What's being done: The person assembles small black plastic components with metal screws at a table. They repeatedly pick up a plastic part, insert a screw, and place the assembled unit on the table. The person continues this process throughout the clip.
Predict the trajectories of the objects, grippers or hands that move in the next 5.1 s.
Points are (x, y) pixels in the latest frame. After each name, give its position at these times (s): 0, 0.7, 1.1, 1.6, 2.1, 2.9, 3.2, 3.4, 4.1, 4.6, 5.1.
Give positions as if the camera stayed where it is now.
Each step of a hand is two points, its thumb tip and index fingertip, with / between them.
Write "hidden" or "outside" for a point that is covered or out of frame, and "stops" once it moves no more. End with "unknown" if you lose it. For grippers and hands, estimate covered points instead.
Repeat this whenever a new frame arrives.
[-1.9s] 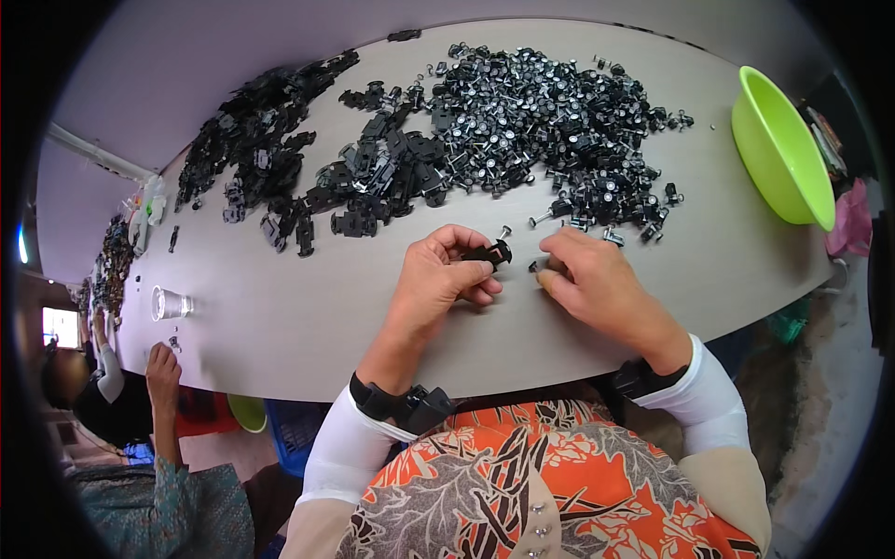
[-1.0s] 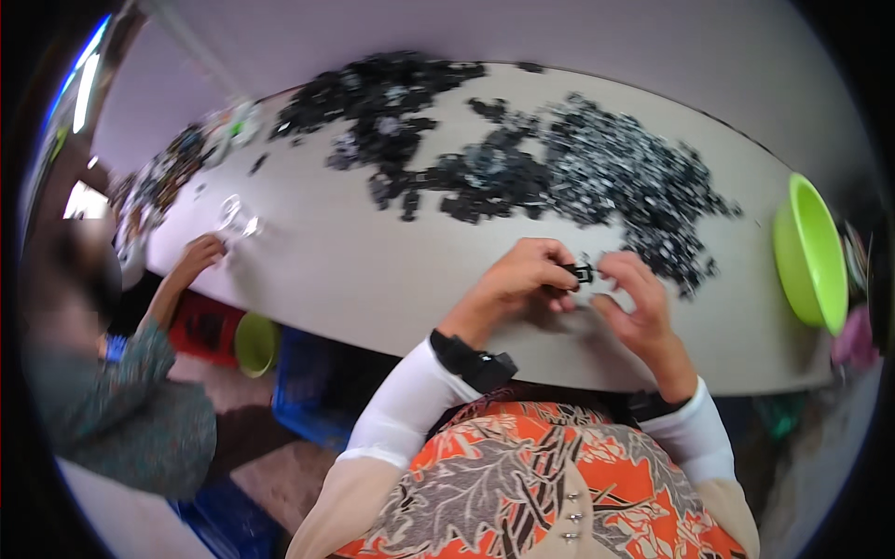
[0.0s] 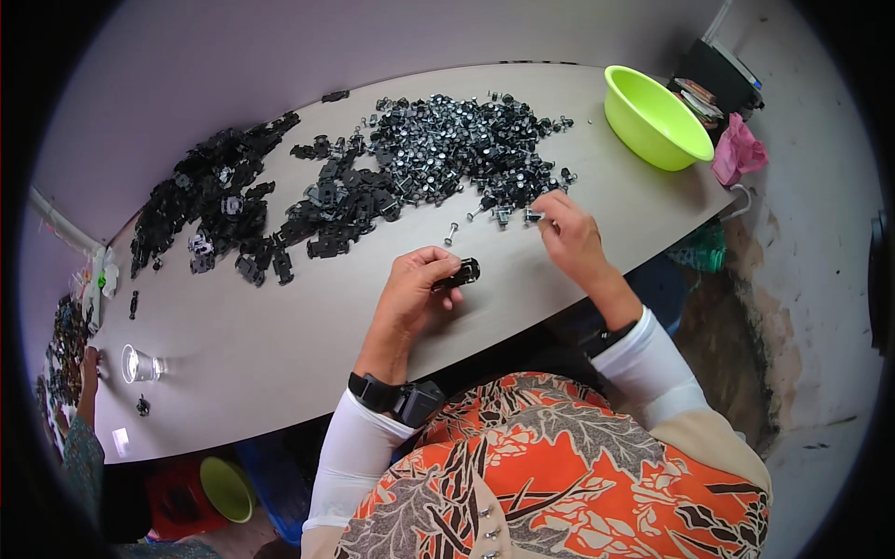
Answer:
black plastic chassis plate: (459, 274) (437, 260) (440, 259) (440, 258) (462, 258) (470, 269) (474, 262) (474, 265) (456, 285) (353, 308) hidden
metal axle with wheels: (470, 270) (449, 254) (451, 252) hidden hidden hidden hidden hidden hidden hidden hidden
small black wheeled gearbox: (534, 215) (528, 228) (516, 231) (523, 231) (545, 229) (473, 265) (478, 262) (476, 266) (467, 287) (364, 304) hidden
left hand: (456, 257)/(455, 265) (429, 244)/(429, 252) (431, 242)/(433, 251) (434, 247)/(436, 251) (453, 247)/(457, 250) (457, 250)/(479, 256) (462, 253)/(472, 263) (464, 254)/(465, 270) (461, 282)/(438, 290) (361, 308)/(339, 331) (305, 327)/(295, 324)
right hand: (538, 228)/(532, 214) (534, 225)/(531, 225) (540, 217)/(534, 208) (528, 232)/(527, 226) (536, 234)/(539, 227) (487, 270)/(479, 267) (494, 267)/(491, 261) (487, 276)/(493, 269) (499, 221)/(488, 212) (460, 248)/(463, 241) (468, 248)/(466, 237)

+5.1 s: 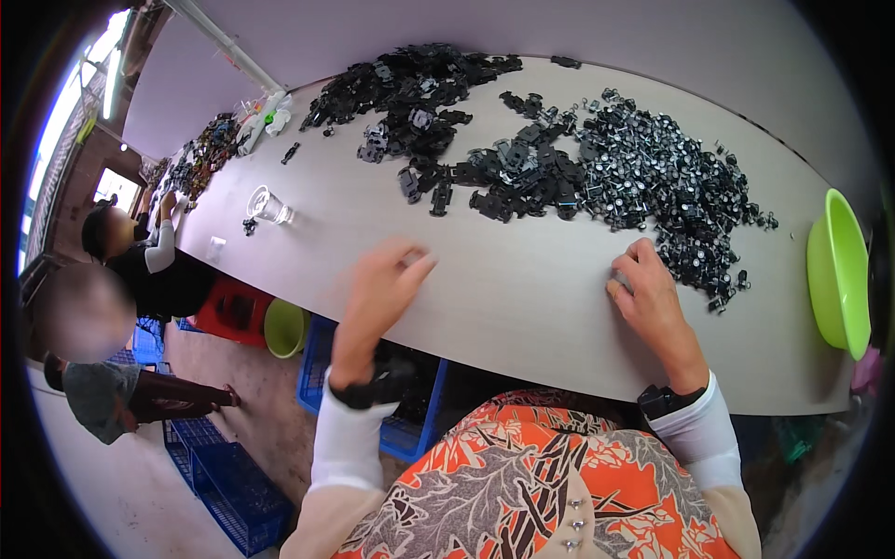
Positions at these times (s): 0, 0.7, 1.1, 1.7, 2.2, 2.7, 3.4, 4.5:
black plastic chassis plate: hidden (505, 239) (561, 256) (604, 272) (607, 300) stops
metal axle with wheels: (615, 275) (616, 275) (619, 275) (622, 271) (627, 301) (617, 292) hidden hidden
small black wheeled gearbox: hidden hidden hidden hidden hidden (660, 284) (625, 299) (617, 294)
left hand: (428, 264)/(421, 255) (511, 238)/(504, 226) (571, 261)/(576, 237) (601, 265)/(600, 265) (610, 276)/(611, 289) (602, 275)/(600, 279) (615, 272)/(624, 290) (599, 275)/(597, 292)
right hand: (615, 285)/(620, 274) (616, 284)/(618, 271) (612, 290)/(615, 270) (626, 291)/(632, 267) (619, 318)/(628, 296) (656, 299)/(658, 278) (633, 295)/(630, 292) (628, 306)/(625, 302)

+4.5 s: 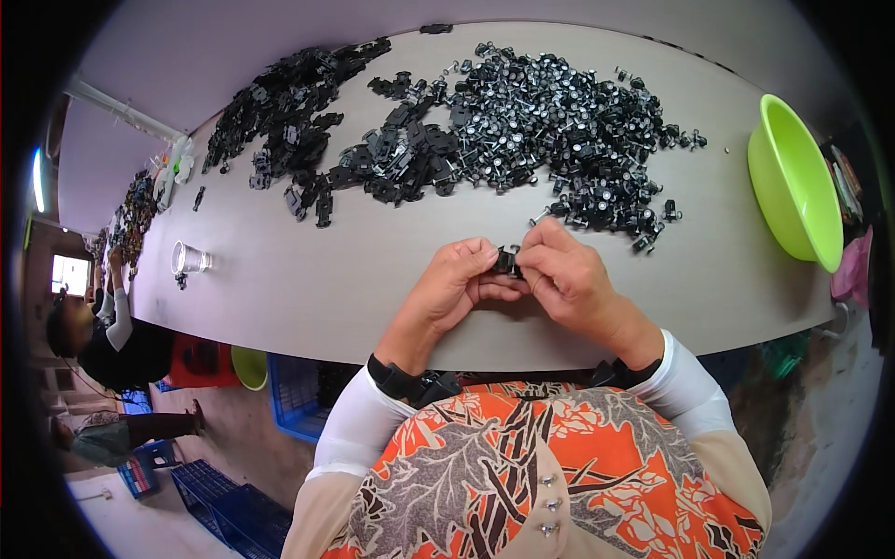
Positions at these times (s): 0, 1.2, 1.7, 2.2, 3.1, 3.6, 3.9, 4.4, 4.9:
black plastic chassis plate: (505, 263) (340, 399) hidden hidden hidden hidden hidden hidden hidden
black plastic chassis plate: hidden hidden hidden (418, 230) (494, 259) (483, 250) (490, 252) (495, 258) (490, 271)
metal axle with wheels: (537, 219) hidden (518, 231) (517, 235) (506, 260) (494, 248) hidden hidden hidden
small black wheeled gearbox: hidden hidden hidden hidden hidden (552, 204) (523, 227) (500, 254) (493, 267)
left hand: (493, 245)/(497, 263) (343, 403)/(323, 396) (368, 221)/(371, 201) (424, 225)/(417, 221) (485, 238)/(490, 248) (477, 231)/(485, 233) (468, 219)/(500, 234) (479, 237)/(495, 251) (481, 260)/(473, 273)
right hand: (531, 271)/(525, 268) (540, 224)/(534, 220) (523, 245)/(515, 226) (522, 249)/(516, 226) (512, 273)/(507, 242) (554, 210)/(551, 198) (527, 234)/(516, 219) (513, 262)/(512, 258) (504, 281)/(498, 276)

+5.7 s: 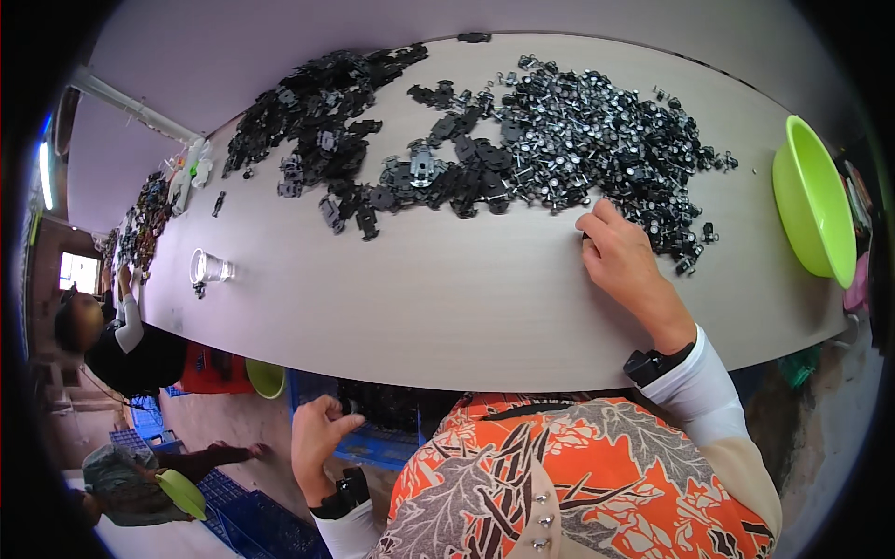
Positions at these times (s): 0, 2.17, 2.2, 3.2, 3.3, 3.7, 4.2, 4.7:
black plastic chassis plate: hidden (491, 289) (491, 289) (549, 319) (546, 315) (543, 326) (532, 318) (540, 309)
metal axle with wheels: hidden hidden hidden (564, 314) (562, 314) (554, 316) (546, 318) hidden
small black wheeled gearbox: hidden (577, 253) (577, 253) (577, 253) (577, 253) (577, 253) (574, 259) (566, 293)
left hand: (349, 419)/(337, 415) (492, 297)/(496, 278) (495, 296)/(498, 280) (544, 301)/(548, 308) (542, 299)/(546, 302) (538, 303)/(544, 310) (527, 299)/(530, 301) (515, 287)/(539, 295)
right hand: (587, 241)/(583, 232) (559, 305)/(560, 293) (558, 305)/(560, 294) (557, 331)/(566, 296) (556, 328)/(566, 297) (548, 343)/(548, 314) (586, 247)/(572, 248) (582, 298)/(578, 293)

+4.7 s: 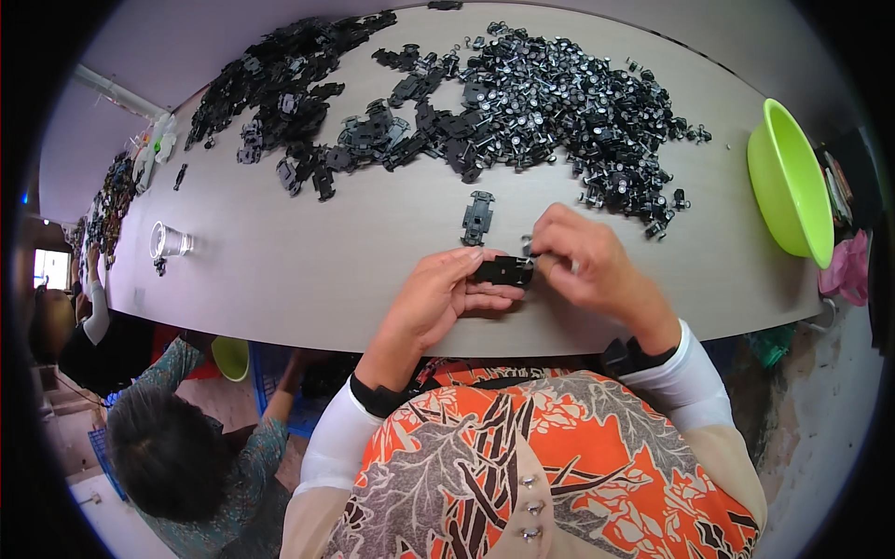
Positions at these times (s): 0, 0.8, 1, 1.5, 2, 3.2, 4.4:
black plastic chassis plate: (502, 271) (470, 302) (462, 310) (314, 403) hidden hidden hidden
black plastic chassis plate: (478, 218) (478, 218) (478, 218) (478, 218) (478, 218) (506, 247) (501, 264)
metal axle with wheels: hidden hidden hidden hidden hidden (564, 259) (525, 279)
small black wheeled gearbox: (529, 252) (494, 302) (485, 315) hidden hidden hidden hidden
left hand: (474, 248)/(501, 257) (494, 293)/(472, 296) (468, 313)/(436, 307) (318, 401)/(304, 408) (442, 247)/(422, 235) (507, 259)/(507, 244) (501, 248)/(500, 247)
right hand: (546, 258)/(542, 252) (499, 311)/(477, 290) (512, 304)/(489, 283) (583, 211)/(580, 208) (529, 138)/(531, 125) (572, 276)/(575, 262) (525, 292)/(530, 269)

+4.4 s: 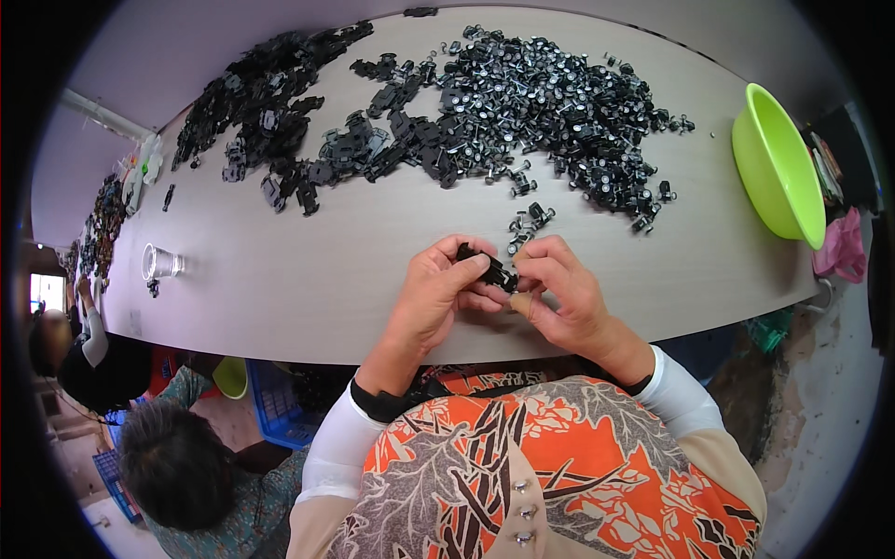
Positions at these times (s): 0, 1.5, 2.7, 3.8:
black plastic chassis plate: (487, 268) (499, 303) (500, 284) (501, 281)
small black wheeled gearbox: (540, 215) (540, 215) (553, 231) (561, 271)
left hand: (487, 252)/(486, 251) (495, 277)/(506, 286) (488, 273)/(493, 270) (477, 255)/(504, 265)
right hand: (513, 295)/(516, 271) (512, 320)/(512, 299) (564, 240)/(564, 236) (580, 273)/(571, 267)

